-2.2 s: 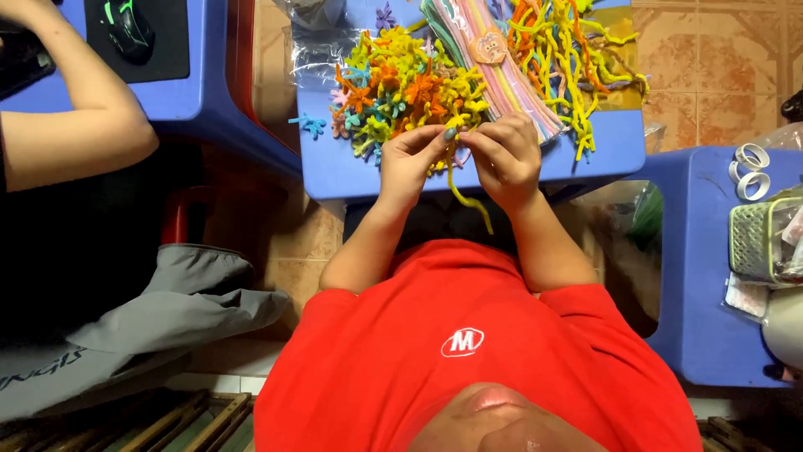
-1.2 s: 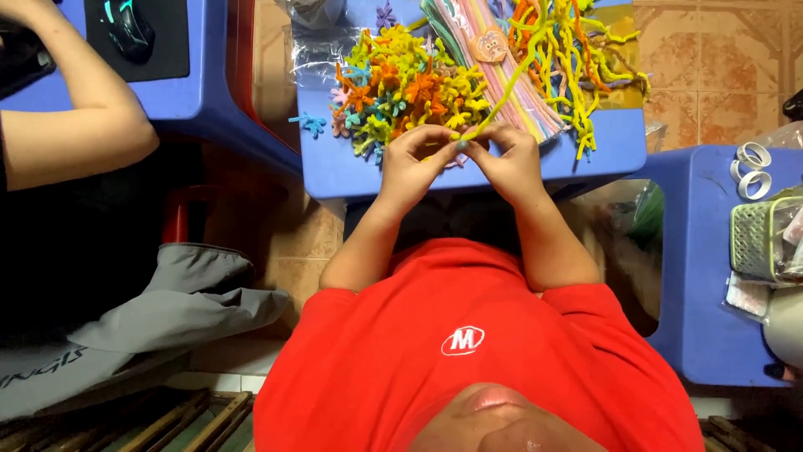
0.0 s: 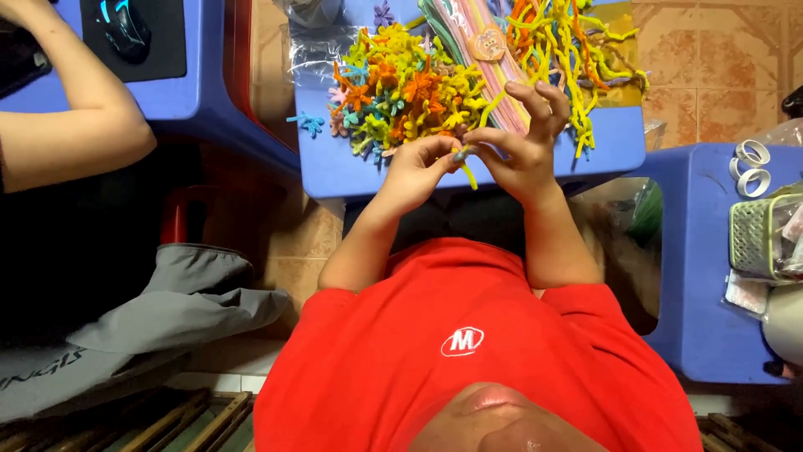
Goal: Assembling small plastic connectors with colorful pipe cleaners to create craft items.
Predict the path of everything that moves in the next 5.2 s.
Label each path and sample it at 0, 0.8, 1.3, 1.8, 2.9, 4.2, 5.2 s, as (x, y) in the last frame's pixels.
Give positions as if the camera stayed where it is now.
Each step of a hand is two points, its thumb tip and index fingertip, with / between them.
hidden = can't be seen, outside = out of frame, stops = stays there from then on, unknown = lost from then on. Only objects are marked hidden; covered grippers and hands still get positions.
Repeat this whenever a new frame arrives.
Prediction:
long yellow pipe cleaner: (467, 148) (442, 167) (449, 174) (474, 128) (457, 134) (460, 145) (465, 130)
left hand: (461, 154)/(462, 156) (437, 125)/(429, 107) (444, 135)/(440, 112) (465, 149)/(461, 121) (458, 140)/(457, 129) (460, 137)/(460, 120) (459, 136)/(461, 121)

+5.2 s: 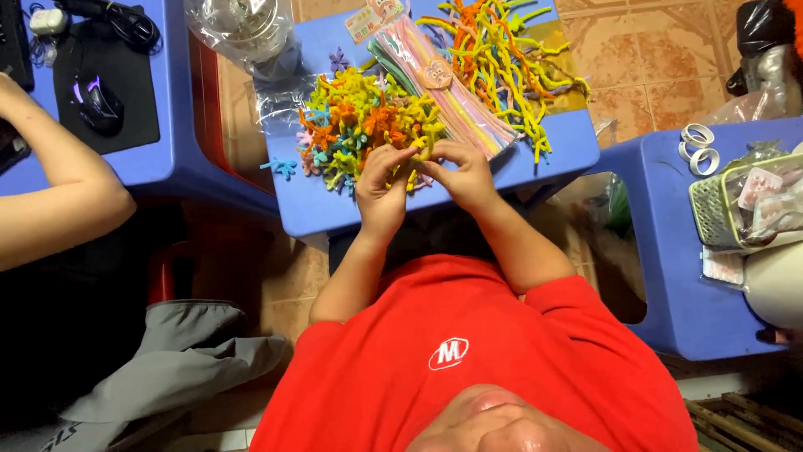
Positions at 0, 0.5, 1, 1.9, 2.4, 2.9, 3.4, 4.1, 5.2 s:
long yellow pipe cleaner: (419, 153) (412, 150) (417, 159) (407, 157) (414, 177) (424, 149) (435, 157) (436, 158) (411, 156)
left hand: (414, 160)/(412, 146) (408, 161)/(405, 150) (413, 161)/(402, 132) (394, 151)/(389, 137) (412, 156)/(412, 145) (407, 157)/(407, 146) (434, 175)/(429, 156) (433, 174)/(433, 163) (397, 155)/(393, 147)
right hand: (413, 164)/(418, 165) (430, 157)/(422, 147) (421, 155)/(423, 150) (417, 162)/(414, 156) (417, 156)/(414, 163) (435, 147)/(444, 136) (432, 150)/(435, 151) (434, 154)/(442, 143) (428, 162)/(420, 152)

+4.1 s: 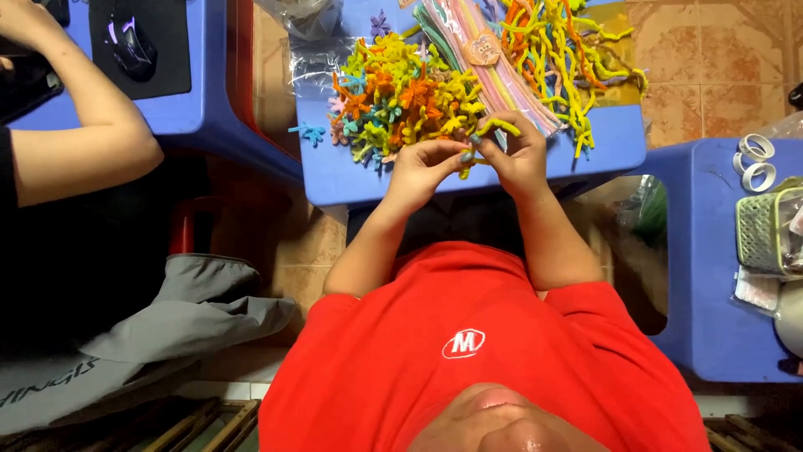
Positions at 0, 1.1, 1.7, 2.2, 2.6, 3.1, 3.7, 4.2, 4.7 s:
long yellow pipe cleaner: (474, 141) (450, 136) (453, 141) (452, 138) (462, 136) (458, 142) (452, 132) stops
left hand: (469, 158)/(470, 146) (434, 133)/(430, 123) (448, 140)/(432, 109) (446, 142)/(432, 116) (454, 143)/(455, 132) (455, 146)/(459, 138) (447, 138)/(445, 127) stops
right hand: (473, 136)/(484, 125) (469, 144)/(461, 133) (458, 138)/(454, 142) (452, 147)/(452, 146) (466, 135)/(466, 138) (458, 146)/(460, 148) (457, 135)/(456, 132) (457, 135)/(454, 134) (462, 141)/(459, 135)

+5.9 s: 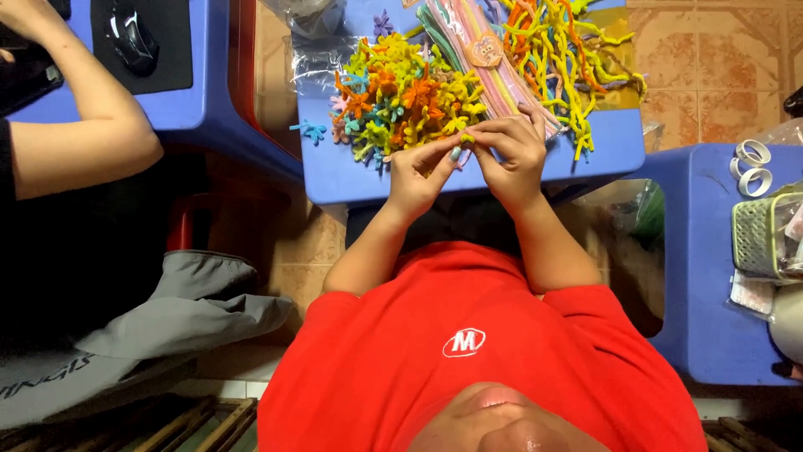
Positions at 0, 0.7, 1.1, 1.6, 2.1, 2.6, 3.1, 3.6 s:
short yellow pipe cleaner piece: hidden hidden hidden hidden hidden (476, 124) (515, 79) hidden
left hand: (459, 155)/(463, 139) (451, 140)/(448, 128) (458, 141)/(456, 127) (461, 141)/(464, 132) (438, 129)/(453, 124) (470, 154)/(472, 119) (422, 129)/(438, 124) (424, 128)/(440, 125)
right hand: (463, 136)/(467, 136) (456, 146)/(455, 128) (460, 135)/(463, 127) (464, 130)/(466, 130) (477, 121)/(476, 109) (475, 123)/(483, 120) (522, 85)/(526, 74) (497, 101)/(489, 87)

